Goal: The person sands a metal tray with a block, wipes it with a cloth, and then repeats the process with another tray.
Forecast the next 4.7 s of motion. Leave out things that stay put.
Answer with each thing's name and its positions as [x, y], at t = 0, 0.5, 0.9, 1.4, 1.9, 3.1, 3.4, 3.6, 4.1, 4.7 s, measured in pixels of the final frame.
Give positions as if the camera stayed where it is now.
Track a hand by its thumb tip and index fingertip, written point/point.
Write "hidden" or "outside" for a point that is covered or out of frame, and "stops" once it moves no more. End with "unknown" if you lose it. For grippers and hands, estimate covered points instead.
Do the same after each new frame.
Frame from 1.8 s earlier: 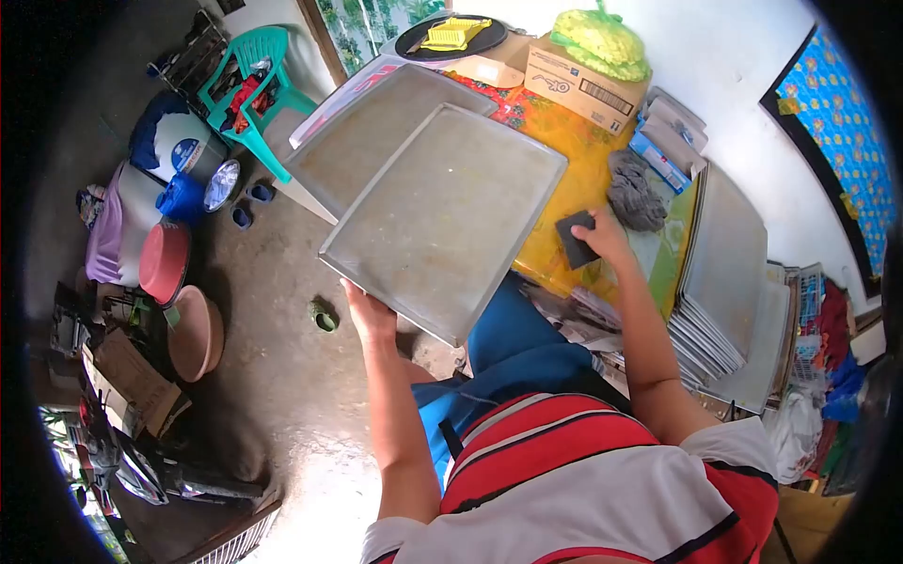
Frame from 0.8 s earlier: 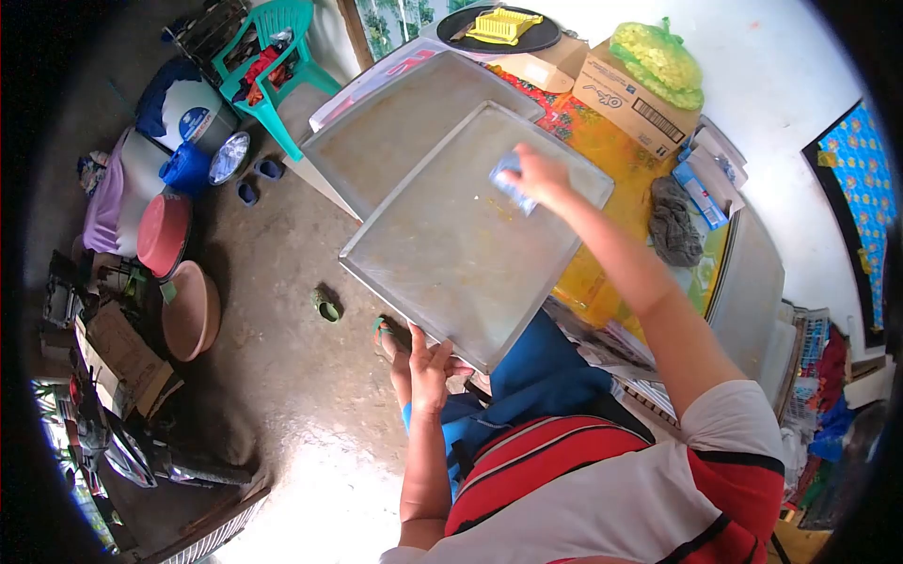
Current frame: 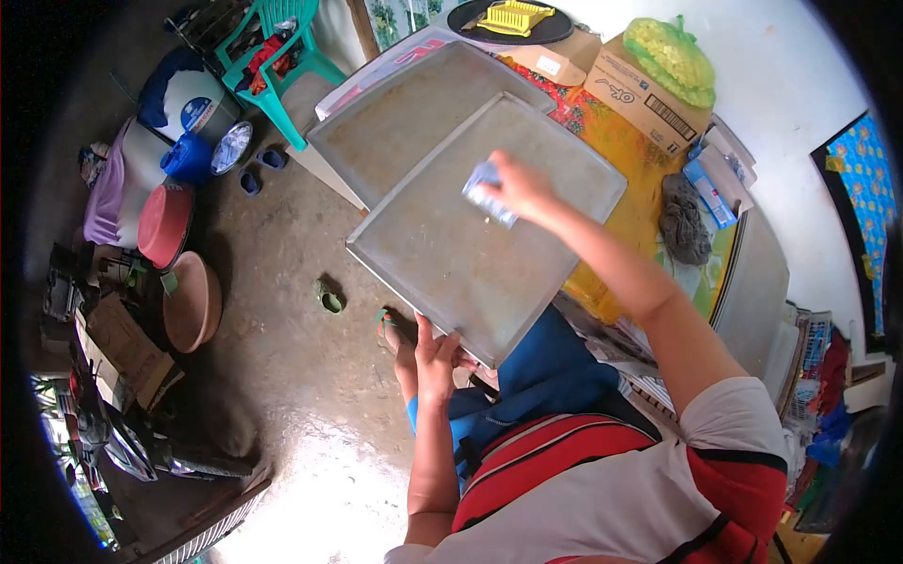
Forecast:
black sanding block with yellowish edge: [488, 195] [556, 171] [485, 215] [573, 174] [535, 121] [415, 238] [516, 209] [563, 206] [470, 244] [410, 264]
right hand: [483, 188]/[503, 164] [545, 167]/[565, 145] [475, 212]/[500, 189] [562, 163]/[586, 157] [522, 113]/[546, 100] [408, 246]/[407, 214] [500, 198]/[530, 181] [552, 194]/[580, 181] [461, 235]/[485, 212] [398, 253]/[423, 229]

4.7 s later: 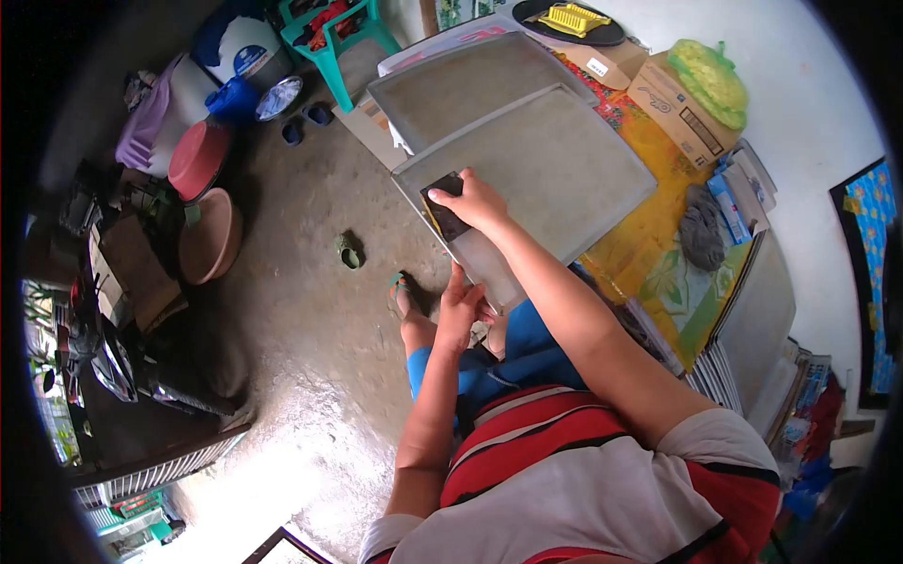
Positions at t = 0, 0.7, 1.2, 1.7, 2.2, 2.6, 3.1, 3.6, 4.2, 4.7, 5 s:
black sanding block with yellowish edge: [446, 207] [765, 200] [746, 208] hidden hidden hidden hidden hidden hidden hidden hidden
black sanding block: hidden hidden hidden hidden hidden [750, 229] [755, 239] [714, 214] [622, 161] [604, 152] [570, 163]
left hand: [482, 286]/[458, 258] [488, 282]/[483, 266] [505, 236]/[460, 202] [722, 204]/[728, 163] [723, 203]/[730, 169] [721, 204]/[728, 175] [721, 204]/[726, 174] [683, 175]/[679, 136] [458, 289]/[423, 266] [486, 298]/[474, 273] [487, 297]/[476, 275]
right hand: [437, 194]/[463, 180] [769, 205]/[774, 203] [738, 217]/[738, 209] [743, 217]/[744, 211] [746, 230]/[747, 223] [745, 254]/[746, 239] [749, 263]/[750, 248] [730, 211]/[724, 208] [620, 156]/[637, 144] [598, 147]/[616, 134] [567, 173]/[583, 153]

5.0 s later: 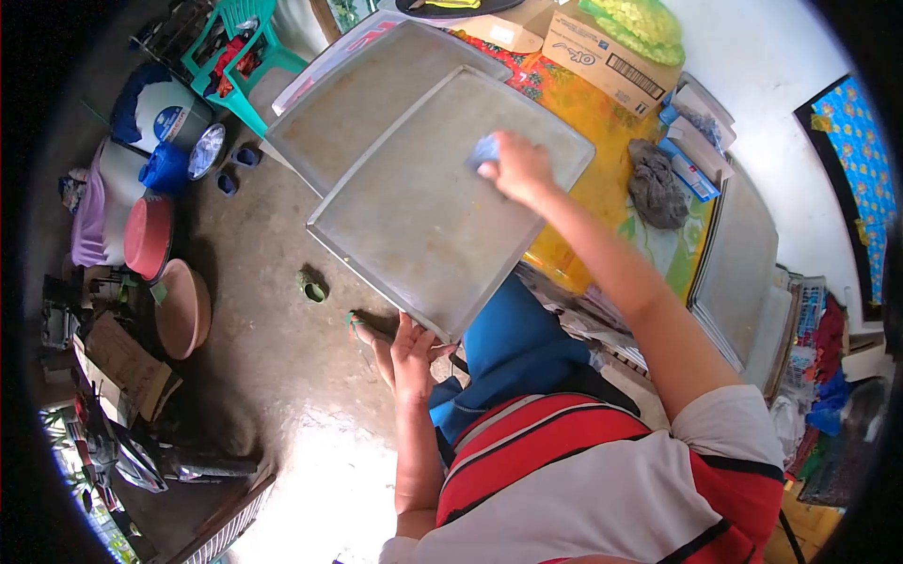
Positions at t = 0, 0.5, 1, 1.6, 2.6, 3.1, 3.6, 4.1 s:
black sanding block: [487, 157] [494, 185] [574, 133] [475, 210] [523, 100] [485, 77] [446, 104] [356, 184]
left hand: [429, 332]/[415, 307] [431, 342]/[409, 308] [434, 335]/[420, 308] [436, 341]/[423, 310] [435, 338]/[394, 307] stops
right hand: [486, 168]/[499, 140] [486, 186]/[508, 161] [567, 128]/[589, 110] [473, 224]/[491, 195] [515, 96]/[541, 81] [475, 72]/[498, 54] [437, 104]/[452, 74] [353, 195]/[349, 161]

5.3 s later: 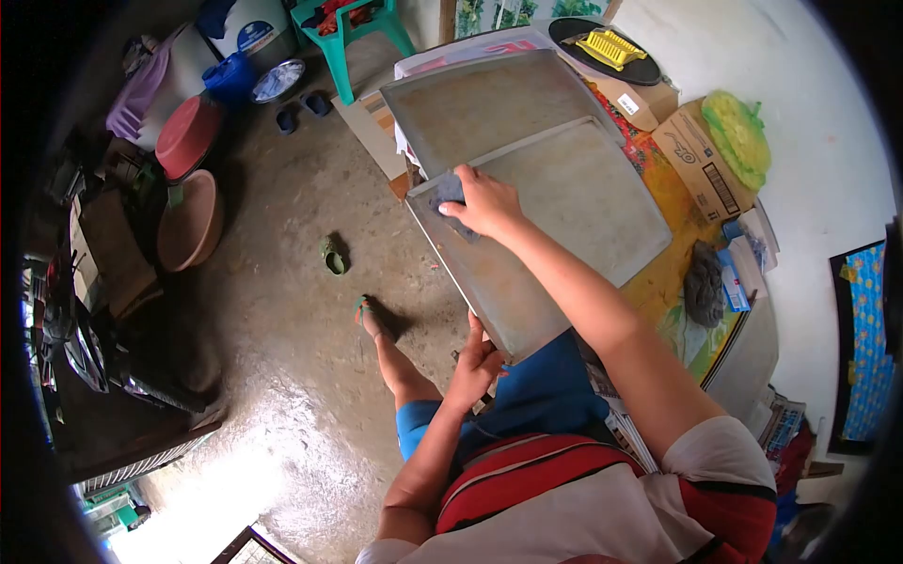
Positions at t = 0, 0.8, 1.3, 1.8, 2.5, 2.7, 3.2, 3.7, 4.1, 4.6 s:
metal tray: [540, 233] [548, 231] [552, 234] [553, 236] [552, 235] [551, 232] [553, 230] [553, 231] [559, 235] [568, 234]
black sanding block: [450, 203] [432, 248] [434, 230] [454, 212] [441, 220] [398, 198] [481, 191] [520, 260] [494, 285] [419, 301]
left hand: [499, 354]/[467, 310] [503, 348]/[478, 304] [501, 348]/[482, 307] [499, 347]/[479, 308] [500, 348]/[478, 307] [499, 348]/[479, 307] [499, 349]/[481, 311] [503, 352]/[507, 339] [504, 352]/[509, 343] [513, 356]/[515, 347]
right hand: [445, 208]/[464, 176] [427, 267]/[412, 259] [460, 231]/[459, 215] [464, 192]/[469, 181] [453, 200]/[458, 188] [417, 199]/[417, 186] [502, 187]/[503, 171] [523, 277]/[544, 241] [498, 298]/[518, 257] [435, 315]/[445, 272]

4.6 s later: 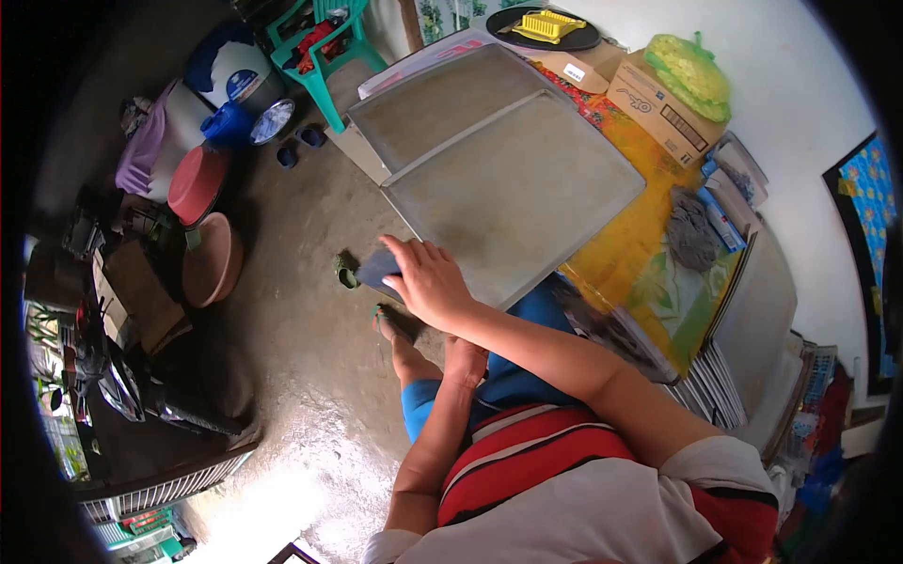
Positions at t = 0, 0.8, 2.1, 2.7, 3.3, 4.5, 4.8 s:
black sanding block: [381, 271] [564, 223] [440, 248] [632, 271] stops
grey cloth: [691, 230] [691, 230] [691, 230] [690, 223] [638, 200] [483, 152] [435, 175]
left hand: [483, 316]/[484, 308] [484, 320]/[487, 318] [480, 320]/[486, 313] [450, 262]/[426, 254] [447, 258]/[420, 239] stops
right hand: [390, 278]/[389, 237] [554, 226]/[579, 197] [447, 254]/[457, 215] [666, 232]/[684, 222] [617, 183]/[644, 170] [452, 152]/[458, 130] [407, 186]/[405, 164]

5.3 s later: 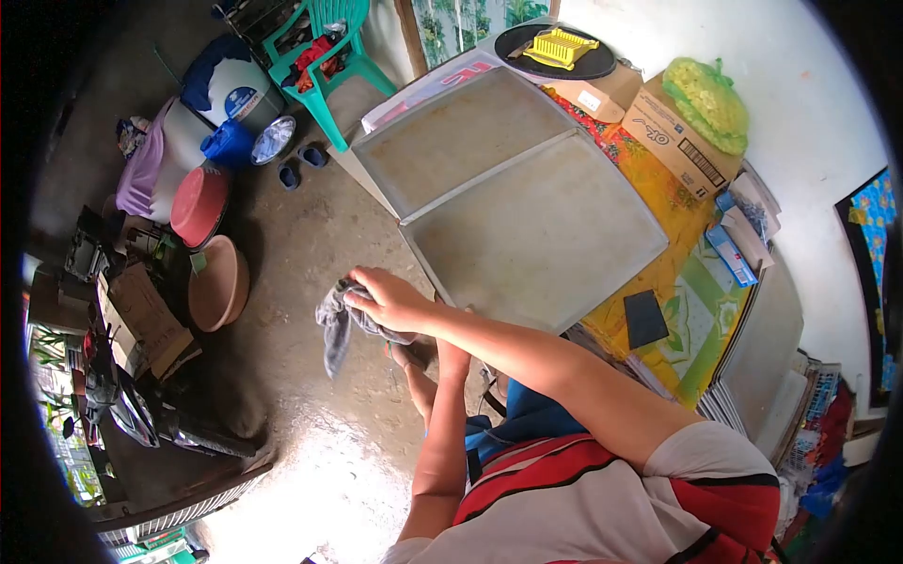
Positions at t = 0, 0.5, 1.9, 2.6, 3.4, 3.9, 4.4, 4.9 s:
metal tray: [536, 240] [536, 239] [552, 254] [558, 258] [559, 257] [565, 250] [556, 248] [561, 244]
grey cloth: [354, 319] [521, 217] [647, 229] [647, 281] [528, 361] [521, 361] [655, 236] [524, 245]
left hand: [465, 313]/[452, 301] [455, 274]/[419, 264] [443, 275]/[416, 263] [446, 267]/[420, 258] [453, 283]/[447, 264] [435, 282]/[413, 265] [491, 323]/[457, 296] [491, 325]/[460, 299]
right hand: [348, 298]/[353, 282] [483, 228]/[487, 198] [609, 209]/[628, 199] [613, 240]/[636, 237] [486, 338]/[507, 319] [514, 289]/[506, 280] [641, 207]/[664, 200] [489, 256]/[497, 227]

